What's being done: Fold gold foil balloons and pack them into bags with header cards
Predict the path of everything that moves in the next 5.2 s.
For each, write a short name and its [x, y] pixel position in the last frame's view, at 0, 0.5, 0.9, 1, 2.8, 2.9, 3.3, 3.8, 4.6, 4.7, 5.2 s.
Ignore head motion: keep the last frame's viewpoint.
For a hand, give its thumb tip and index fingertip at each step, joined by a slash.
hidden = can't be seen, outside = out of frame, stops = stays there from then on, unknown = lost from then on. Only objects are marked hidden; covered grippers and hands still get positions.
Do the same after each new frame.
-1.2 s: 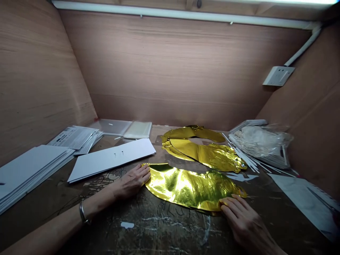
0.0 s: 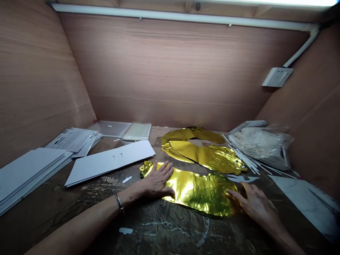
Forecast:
gold foil balloon: [197, 190] [190, 187] [191, 186] [192, 186] [181, 180] [181, 181] [184, 185] [188, 187] [189, 187] [189, 186] [171, 187]
right hand: [229, 190]/[236, 185] [196, 202]/[188, 184] [191, 205]/[184, 186] [191, 205]/[183, 187] unknown

